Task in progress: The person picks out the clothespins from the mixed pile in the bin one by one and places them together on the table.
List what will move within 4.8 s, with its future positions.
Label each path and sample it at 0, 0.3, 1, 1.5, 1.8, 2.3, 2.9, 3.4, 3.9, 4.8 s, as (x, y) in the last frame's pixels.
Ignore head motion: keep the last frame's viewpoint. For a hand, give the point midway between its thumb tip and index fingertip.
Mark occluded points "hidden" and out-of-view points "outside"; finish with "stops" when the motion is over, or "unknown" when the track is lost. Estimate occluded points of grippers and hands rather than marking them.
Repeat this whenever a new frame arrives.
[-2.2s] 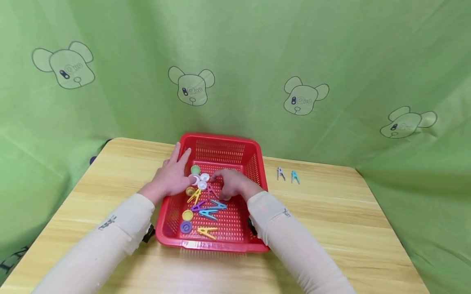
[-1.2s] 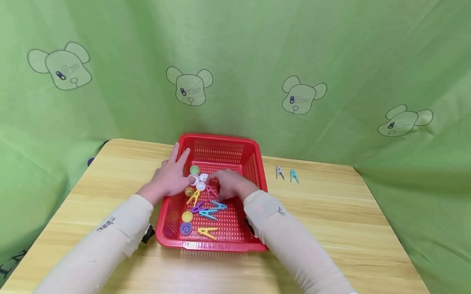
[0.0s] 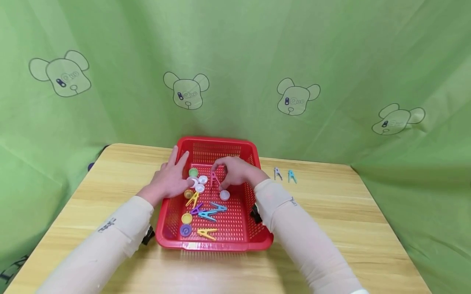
pink clothespin: (215, 179) (220, 169) (246, 159) (265, 152) (276, 154) (286, 160) (296, 164) (302, 169) (304, 173) (304, 176)
right hand: (227, 179) (232, 170) (257, 161) (276, 156) (288, 157) (297, 163) (307, 166) (313, 171) (315, 175) (314, 178)

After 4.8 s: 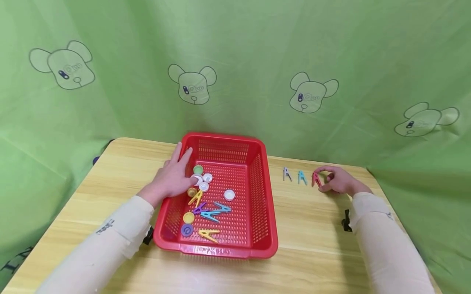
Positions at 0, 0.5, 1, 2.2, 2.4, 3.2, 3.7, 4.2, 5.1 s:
right hand: (327, 180) (326, 180) (330, 180) (322, 171) (315, 168) (283, 169) (259, 174) (239, 187) (229, 200)

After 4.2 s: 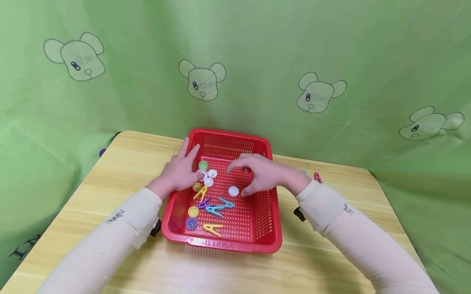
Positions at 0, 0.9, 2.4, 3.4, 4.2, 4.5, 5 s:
light blue clothespin: (227, 204) (227, 204) (228, 205) (241, 187) (263, 180) (272, 181) (282, 184)
right hand: (245, 184) (234, 197) (237, 204) (252, 187) (276, 183) (285, 185) (295, 189)

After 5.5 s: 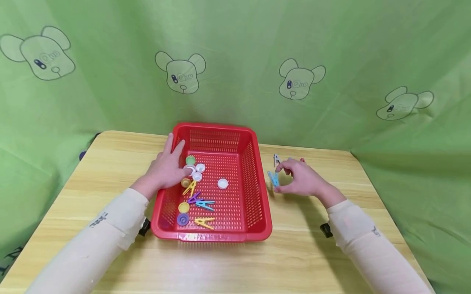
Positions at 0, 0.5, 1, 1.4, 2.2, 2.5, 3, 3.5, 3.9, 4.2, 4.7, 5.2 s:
light blue clothespin: (274, 179) (279, 181) (281, 183) (281, 183) (282, 183) (282, 184) (282, 182) (284, 181) (282, 180) (279, 179) stops
right hand: (286, 181) (291, 183) (292, 185) (292, 185) (290, 183) (296, 186) (297, 185) (296, 187) (293, 188) (294, 188) (295, 175) (273, 170)

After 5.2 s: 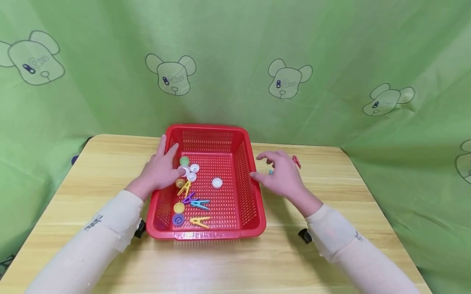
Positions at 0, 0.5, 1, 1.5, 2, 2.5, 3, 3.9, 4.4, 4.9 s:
right hand: (265, 167) (235, 177) (223, 193) (216, 204) (213, 205) (211, 206) (210, 207) (211, 207) (213, 206) (215, 200)

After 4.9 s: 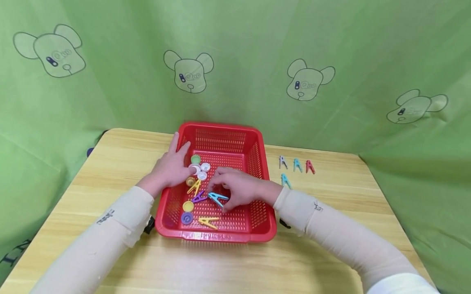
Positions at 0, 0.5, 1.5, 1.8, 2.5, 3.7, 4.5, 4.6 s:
light blue clothespin: (218, 199) (228, 187) (261, 170) (274, 168) (292, 168) (304, 180) stops
right hand: (226, 202) (236, 189) (268, 173) (281, 170) (301, 171) (311, 180) stops

